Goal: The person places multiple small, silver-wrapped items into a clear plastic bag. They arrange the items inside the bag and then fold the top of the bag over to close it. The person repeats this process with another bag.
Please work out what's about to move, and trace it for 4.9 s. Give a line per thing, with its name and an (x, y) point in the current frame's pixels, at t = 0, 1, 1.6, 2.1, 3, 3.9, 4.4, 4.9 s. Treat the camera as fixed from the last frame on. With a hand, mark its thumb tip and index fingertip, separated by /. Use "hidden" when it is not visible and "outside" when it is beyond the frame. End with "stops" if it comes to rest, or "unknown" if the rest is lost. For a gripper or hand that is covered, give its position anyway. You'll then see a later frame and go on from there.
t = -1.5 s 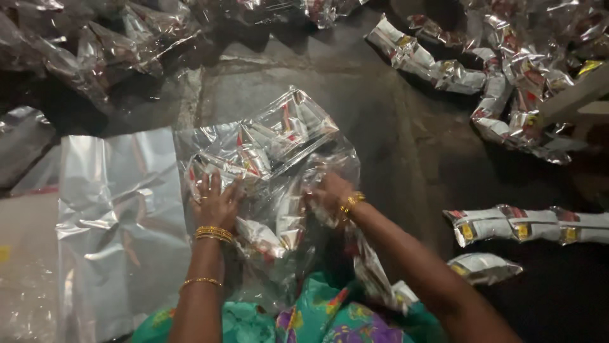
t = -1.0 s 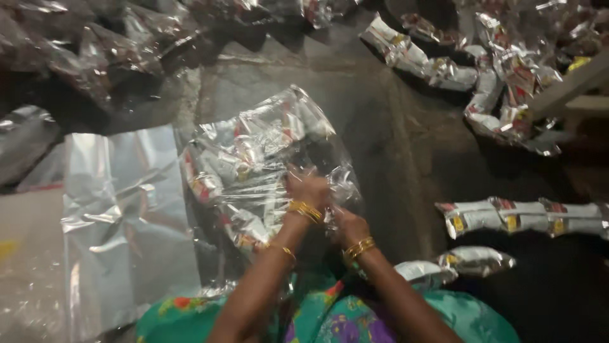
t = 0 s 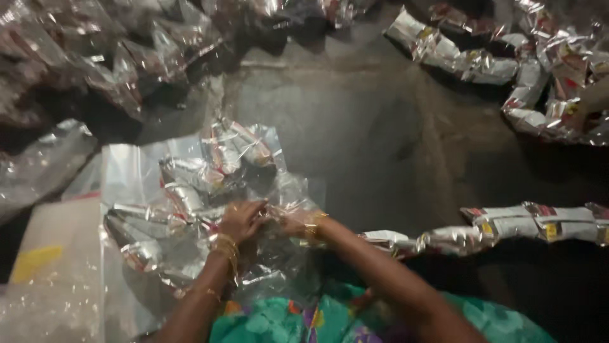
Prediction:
clear plastic bag: (214, 219) (257, 231) (236, 232) (252, 219) (228, 215) (300, 209) (326, 222) hidden
strip of silver snack packets: (200, 214) (246, 226) (239, 233) (249, 219) (234, 215) (298, 204) (318, 199) hidden
left hand: (270, 217)/(267, 199) (279, 173)/(287, 167) (298, 165)/(299, 162) (365, 188)/(355, 183) (335, 163)/(343, 166) (297, 290)/(291, 244) (246, 261)/(246, 254) (247, 179)/(239, 165)
right hand: (278, 233)/(274, 213) (303, 194)/(318, 182) (334, 249)/(334, 233) (321, 255)/(322, 234) (343, 231)/(352, 197) (366, 240)/(377, 216) (421, 234)/(450, 213) (340, 123)/(332, 99)

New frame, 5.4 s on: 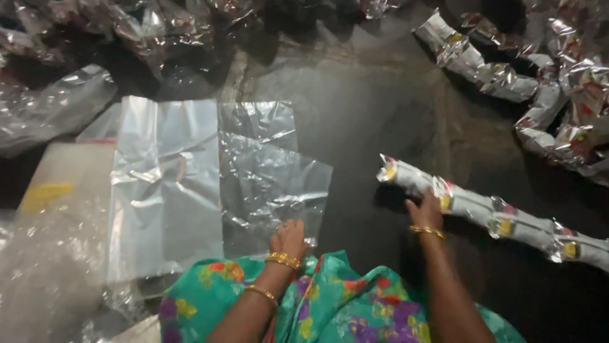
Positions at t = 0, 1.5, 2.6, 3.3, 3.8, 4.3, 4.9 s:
clear plastic bag: (274, 195) (263, 199) (221, 190) (279, 207) (383, 255) (287, 217) (287, 194)
strip of silver snack packets: (495, 216) (495, 216) (495, 216) (495, 216) (495, 216) (491, 201) (479, 214)
left hand: (300, 239)/(300, 231) (193, 215)/(191, 210) (147, 222)/(145, 223) (228, 208)/(226, 194) (382, 293)/(400, 272) (244, 211)/(242, 192) (250, 189)/(255, 182)
right hand: (402, 203)/(426, 187) (307, 232)/(316, 217) (295, 212)/(299, 217) (334, 222)/(331, 214) (321, 214)/(324, 190) (425, 210)/(423, 177) (365, 225)/(367, 216)

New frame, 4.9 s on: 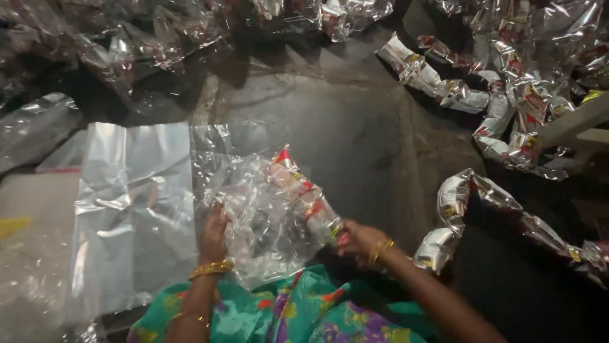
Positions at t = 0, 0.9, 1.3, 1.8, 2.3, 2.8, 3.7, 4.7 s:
clear plastic bag: (262, 221) (270, 233) (277, 201) (284, 247) (279, 245) (313, 242) (353, 239) (305, 212)
strip of silver snack packets: (442, 229) (430, 256) (457, 263) (437, 255) (424, 237) (546, 284) (461, 312) (386, 276)
left hand: (224, 219)/(229, 211) (216, 217)/(199, 206) (214, 220)/(198, 196) (251, 226)/(253, 214) (249, 217)/(259, 223) (285, 187)/(294, 151) (304, 265)/(297, 246) (284, 251)/(277, 226)
right hand: (341, 245)/(344, 235) (314, 275)/(306, 239) (354, 247)/(362, 219) (315, 290)/(310, 270) (298, 272)/(283, 240) (488, 256)/(502, 233) (304, 230)/(306, 207) (281, 218)/(286, 191)

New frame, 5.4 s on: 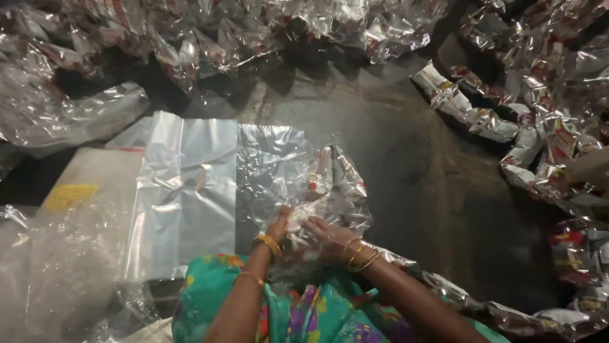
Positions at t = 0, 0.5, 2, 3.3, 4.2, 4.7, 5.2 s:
clear plastic bag: (319, 205) (321, 201) (299, 178) (337, 217) (318, 172) (323, 174) (328, 173)
strip of silver snack packets: (390, 259) (379, 258) (377, 234) (352, 221) (302, 201) (308, 199) (313, 184)
left hand: (294, 209)/(297, 211) (280, 217)/(275, 216) (267, 225)/(265, 213) (337, 316)/(331, 306) (294, 218)/(288, 197) (292, 216)/(284, 197) (347, 272)/(353, 248)
right hand: (315, 261)/(305, 221) (301, 241)/(309, 205) (316, 249)/(308, 220) (278, 221)/(281, 199) (351, 243)/(350, 228) (356, 221)/(357, 199) (371, 246)/(374, 220)

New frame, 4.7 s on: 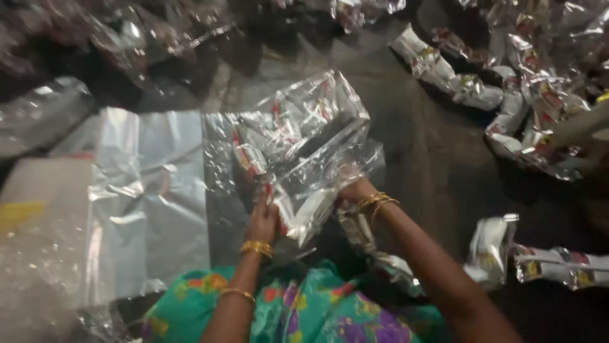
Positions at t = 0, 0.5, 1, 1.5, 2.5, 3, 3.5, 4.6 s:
clear plastic bag: (304, 157) (308, 156) (295, 154) (316, 199) (239, 199) (242, 207) (243, 195) (247, 191)
strip of silver snack packets: (290, 186) (293, 170) (301, 156) (304, 199) (231, 198) (245, 200) (257, 193) (247, 192)
left hand: (275, 206)/(265, 186) (337, 259)/(342, 233) (308, 227)/(309, 221) (350, 295)/(356, 289) (314, 193)/(297, 171) (309, 208)/(305, 203) (318, 158)/(320, 159) (352, 189)/(349, 188)
right hand: (344, 204)/(344, 180) (361, 229)/(363, 201) (345, 218)/(352, 198) (357, 223)/(354, 206) (368, 259)/(366, 217) (331, 187)/(353, 170) (333, 221)/(347, 191) (366, 186)/(386, 177)

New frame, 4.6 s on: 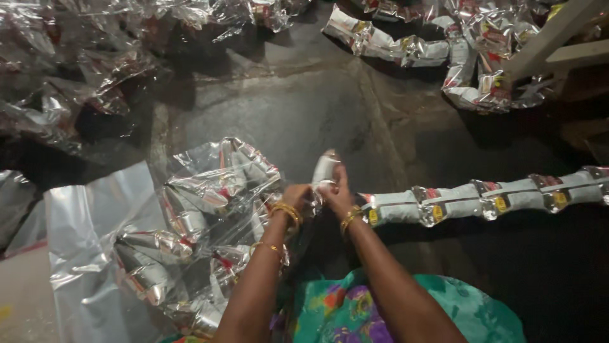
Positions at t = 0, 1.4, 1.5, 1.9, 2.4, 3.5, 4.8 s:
clear plastic bag: (205, 233) (241, 211) (244, 217) (152, 129) hidden hidden hidden
strip of silver snack packets: (205, 233) (233, 201) (232, 203) (131, 121) hidden hidden hidden
left hand: (310, 198)/(309, 196) (211, 271)/(210, 265) (205, 278)/(202, 269) outside (220, 206)/(210, 199) (246, 277)/(239, 280) (344, 304)/(354, 285)
right hand: (323, 191)/(342, 174) (317, 223)/(333, 192) (322, 219)/(342, 191) (285, 149)/(304, 115) (344, 197)/(354, 147) (259, 263)/(256, 266) (326, 286)/(314, 276)

